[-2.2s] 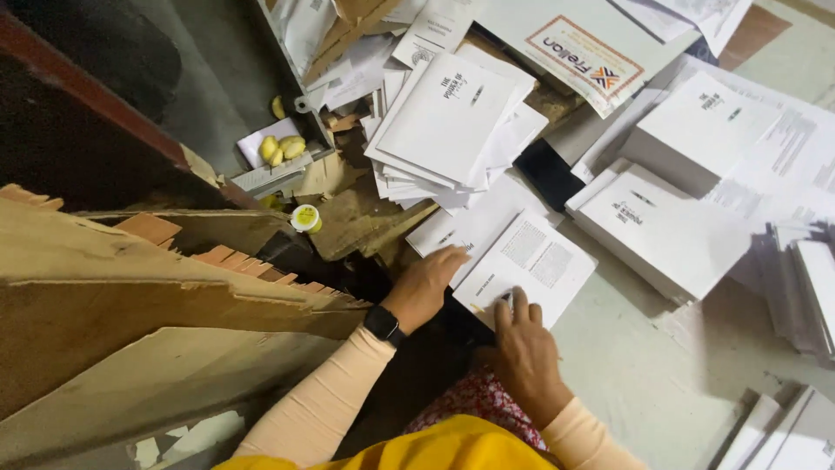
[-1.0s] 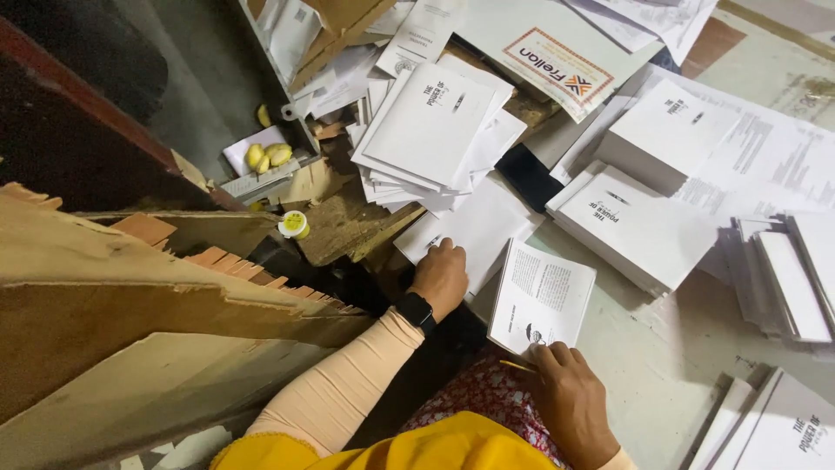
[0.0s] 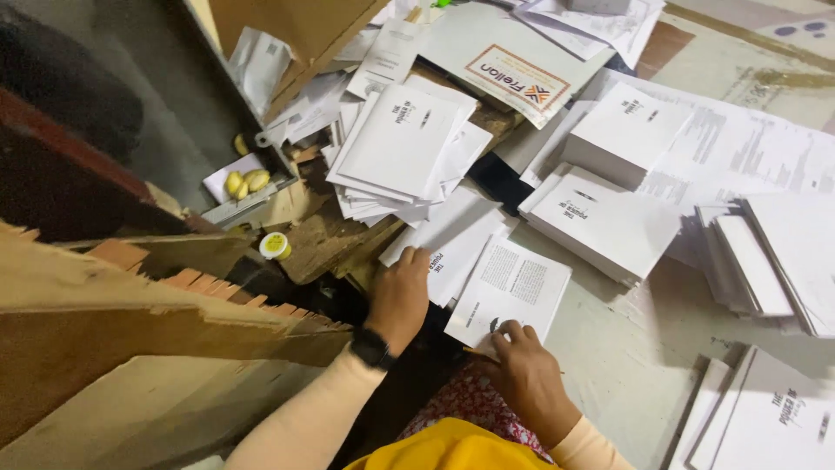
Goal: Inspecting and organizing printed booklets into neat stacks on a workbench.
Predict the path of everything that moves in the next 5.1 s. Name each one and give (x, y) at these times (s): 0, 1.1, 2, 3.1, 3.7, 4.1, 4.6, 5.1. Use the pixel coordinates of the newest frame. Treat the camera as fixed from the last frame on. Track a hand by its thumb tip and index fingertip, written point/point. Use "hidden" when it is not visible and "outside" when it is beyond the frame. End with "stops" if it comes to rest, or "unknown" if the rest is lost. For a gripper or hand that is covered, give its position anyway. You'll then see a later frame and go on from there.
folded page bundle with umbrella illustration: (509, 295) (509, 295) (509, 295) (509, 295) (509, 295) (514, 303) (523, 313) (552, 317)
white booklet with 'The Power of' title page: (444, 243) (582, 358) (587, 362) (602, 350) (646, 379) (649, 377) (624, 381) (627, 372)
flat metal folding strip: (480, 354) (688, 442) (688, 444) (695, 438) (703, 428) (746, 431) (702, 422) (698, 421)
left hand: (418, 267)/(430, 255) (545, 346)/(556, 334) (545, 349)/(532, 362) (558, 379)/(526, 372) (532, 371)/(533, 377) (467, 320)/(458, 322) (479, 342)/(488, 317) (516, 367)/(525, 321)
right hand: (475, 364)/(492, 346) (619, 416)/(632, 417) (624, 417)/(636, 419) (649, 425)/(652, 409) (648, 408)/(655, 402) (675, 413)/(727, 374) (650, 411)/(695, 375) (647, 403)/(660, 380)

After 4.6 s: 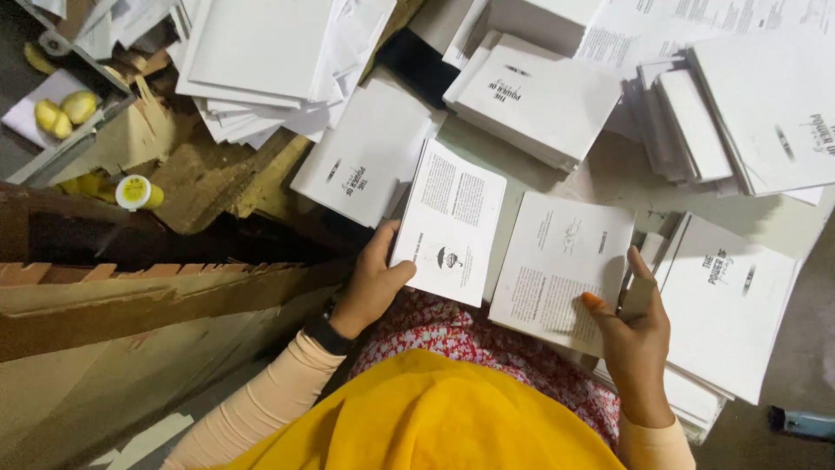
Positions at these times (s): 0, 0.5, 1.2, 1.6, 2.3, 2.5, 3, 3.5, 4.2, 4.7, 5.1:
folded page bundle with umbrella illustration: (450, 223) (479, 224) (505, 224) (527, 231) (533, 229) (518, 226) (518, 224) (503, 218) (509, 219) (532, 226) (503, 221)
white booklet with 'The Power of' title page: (562, 273) (565, 262) (570, 261) (560, 254) (553, 248) (558, 258) (563, 265) (566, 266) (560, 250) (540, 236) (546, 246)
flat metal folding strip: (637, 299) (633, 297) (633, 294) (598, 279) (608, 266) (635, 280) (648, 291) (647, 294) (614, 279) (559, 256) (611, 266)
left hand: (409, 263)/(417, 233) (448, 284)/(453, 231) (466, 272)/(474, 218) (514, 256)/(508, 227) (517, 263)/(526, 238) (496, 253)/(510, 232) (489, 252)/(504, 231) (467, 244)/(483, 226) (484, 251)/(488, 226) (520, 281)/(509, 231) (482, 260)/(488, 228)
right hand: (587, 298)/(632, 253) (586, 289)/(598, 264) (588, 286)/(590, 262) (550, 261)/(545, 248) (564, 264)/(556, 256) (590, 276)/(597, 238) (600, 288)/(612, 243) (599, 282)/(630, 236) (569, 265)/(561, 244) (511, 258)/(523, 249) (560, 269)/(559, 243)

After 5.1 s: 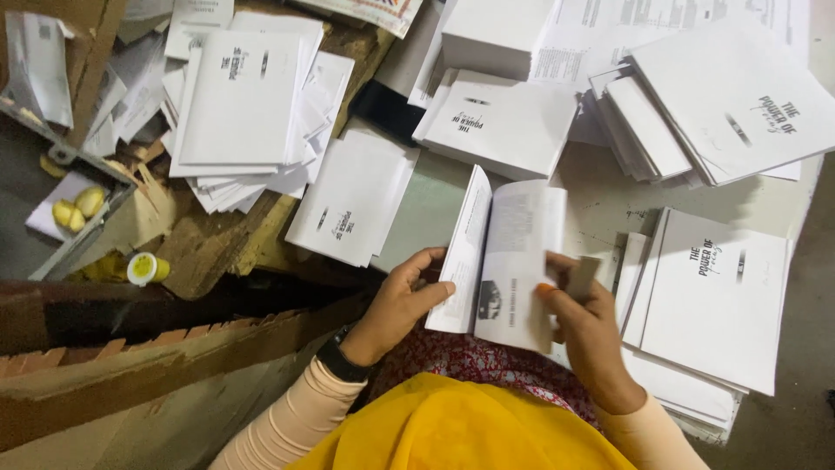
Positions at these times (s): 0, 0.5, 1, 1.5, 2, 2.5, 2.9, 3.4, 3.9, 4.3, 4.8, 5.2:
folded page bundle with umbrella illustration: (461, 251) (458, 249) (453, 248) (448, 249) (448, 248) (461, 251) (462, 251) (444, 250) (441, 250) (443, 251) hidden hidden
white booklet with 'The Power of' title page: (518, 265) (534, 278) (530, 276) (536, 280) (537, 280) (509, 261) (510, 261) (524, 282) (523, 282) (529, 282) (459, 250) (482, 250)
flat metal folding strip: (582, 277) (620, 295) (612, 298) (615, 299) (612, 297) (541, 277) (549, 279) (609, 299) (608, 299) (610, 303) (579, 286) (553, 273)
left hand: (456, 287)/(461, 255) (445, 283)/(454, 256) (430, 267)/(446, 256) (425, 265)/(441, 256) (424, 265)/(442, 255) (446, 265)/(464, 255) (448, 267)/(464, 256) (424, 266)/(442, 255) (421, 267)/(438, 255) (423, 272)/(433, 249) (460, 279)/(454, 245) (419, 273)/(419, 244)
right hand: (533, 286)/(531, 260) (576, 303)/(577, 259) (572, 302)/(580, 249) (576, 303)/(564, 271) (567, 299)/(560, 277) (497, 274)/(495, 254) (493, 287)/(505, 262) (564, 309)/(570, 266) (564, 310)/(569, 265) (568, 307)/(575, 265) (468, 311)/(476, 243) (501, 292)/(508, 260)

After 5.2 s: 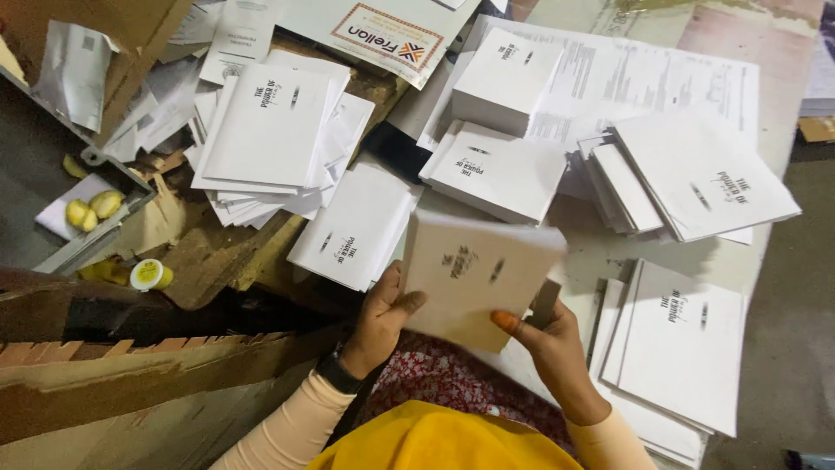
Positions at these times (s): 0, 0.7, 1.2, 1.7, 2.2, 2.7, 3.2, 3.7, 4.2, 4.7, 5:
white booklet with 'The Power of' title page: (480, 278) (443, 241) (476, 157) (487, 160) stops
white booklet with 'The Power of' title page: (681, 345) (681, 345) (681, 345) (681, 345) (681, 345) (702, 336) (722, 340) (625, 330) (514, 290) (478, 283) (479, 289)
flat metal folding strip: (544, 303) (537, 294) (562, 151) (563, 153) (657, 267) (777, 414) (781, 428) (720, 410) (618, 363) (520, 318) (519, 318)
left hand: (425, 293)/(426, 267) (409, 251)/(409, 214) (456, 202)/(444, 195) (447, 267)/(435, 243) (487, 296)/(493, 281) (619, 344)/(617, 318) (648, 350)/(646, 312) (554, 344)/(552, 313) (476, 325)/(473, 301) (460, 326)/(468, 292) (461, 329)/(475, 303)
right hand: (497, 316)/(503, 289) (484, 305)/(498, 291) (511, 175)/(533, 182) (520, 180)/(534, 186) (619, 341)/(608, 316) (727, 394)/(732, 388) (725, 403)/(737, 402) (663, 395)/(671, 384) (538, 328)/(522, 304) (472, 333)/(487, 292) (466, 331)/(489, 293)

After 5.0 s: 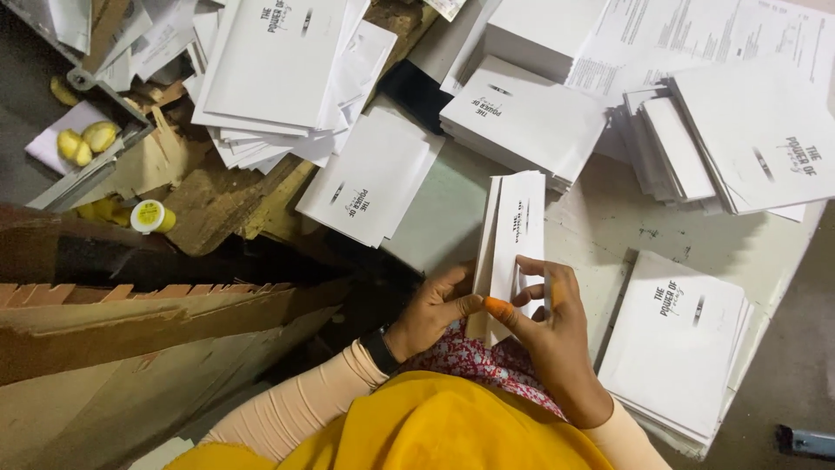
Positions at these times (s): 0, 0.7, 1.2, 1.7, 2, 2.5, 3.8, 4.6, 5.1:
white booklet with 'The Power of' title page: (510, 256) (546, 253) (550, 255) (549, 253) (510, 243) (518, 263) (541, 264) (551, 263) (536, 271)
flat metal folding strip: (548, 290) (654, 302) (686, 316) (686, 323) (674, 323) hidden (669, 317) (691, 324) hidden
left hand: (483, 297)/(500, 270) (464, 277)/(469, 241) (455, 277)/(459, 240) (452, 280)/(456, 242) (453, 277)/(455, 248) (491, 303)/(494, 264) (449, 273)/(459, 256) (451, 272)/(460, 250) (508, 312)/(513, 282)
right hand: (489, 300)/(515, 261) (613, 306)/(608, 284) (645, 311)/(651, 279) (644, 317)/(651, 282) (651, 314)/(693, 272) (514, 311)/(517, 275) (629, 326)/(650, 269) (660, 328)/(641, 298) (524, 320)/(527, 287)

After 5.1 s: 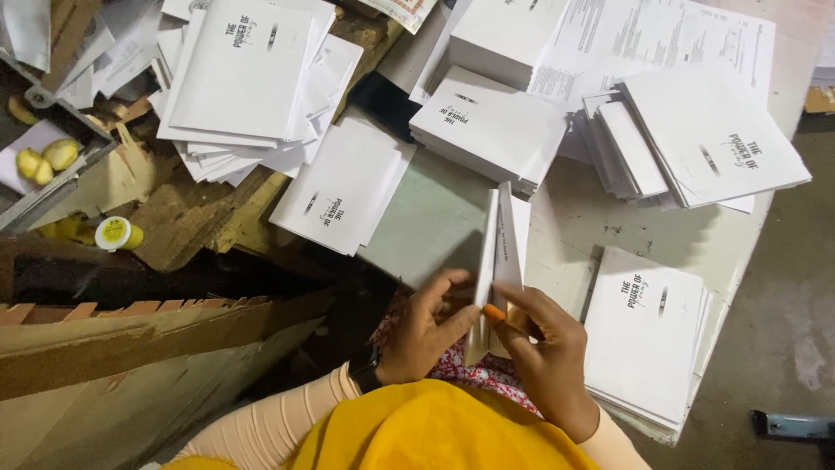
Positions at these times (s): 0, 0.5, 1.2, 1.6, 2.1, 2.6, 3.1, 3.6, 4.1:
white booklet with 'The Power of' title page: (500, 268) (497, 273) (511, 272) (510, 271) (503, 281) (502, 285) (503, 275) stops
flat metal folding strip: hidden hidden (662, 325) (660, 325) (546, 323) (554, 316) (653, 322) (661, 326) (652, 325)
left hand: (479, 310)/(483, 281) (470, 310)/(479, 276) (417, 279)/(425, 255) (420, 282)/(428, 255) (479, 326)/(487, 284) (483, 321)/(491, 281) (409, 277)/(422, 248) (405, 278)/(420, 250) (415, 279)/(429, 250)
right hand: (495, 318)/(497, 285) (515, 305)/(509, 292) (617, 317)/(632, 290) (615, 317)/(616, 295) (509, 314)/(508, 290) (520, 314)/(519, 303) (607, 320)/(620, 289) (613, 321)/(626, 292) (605, 321)/(623, 285)

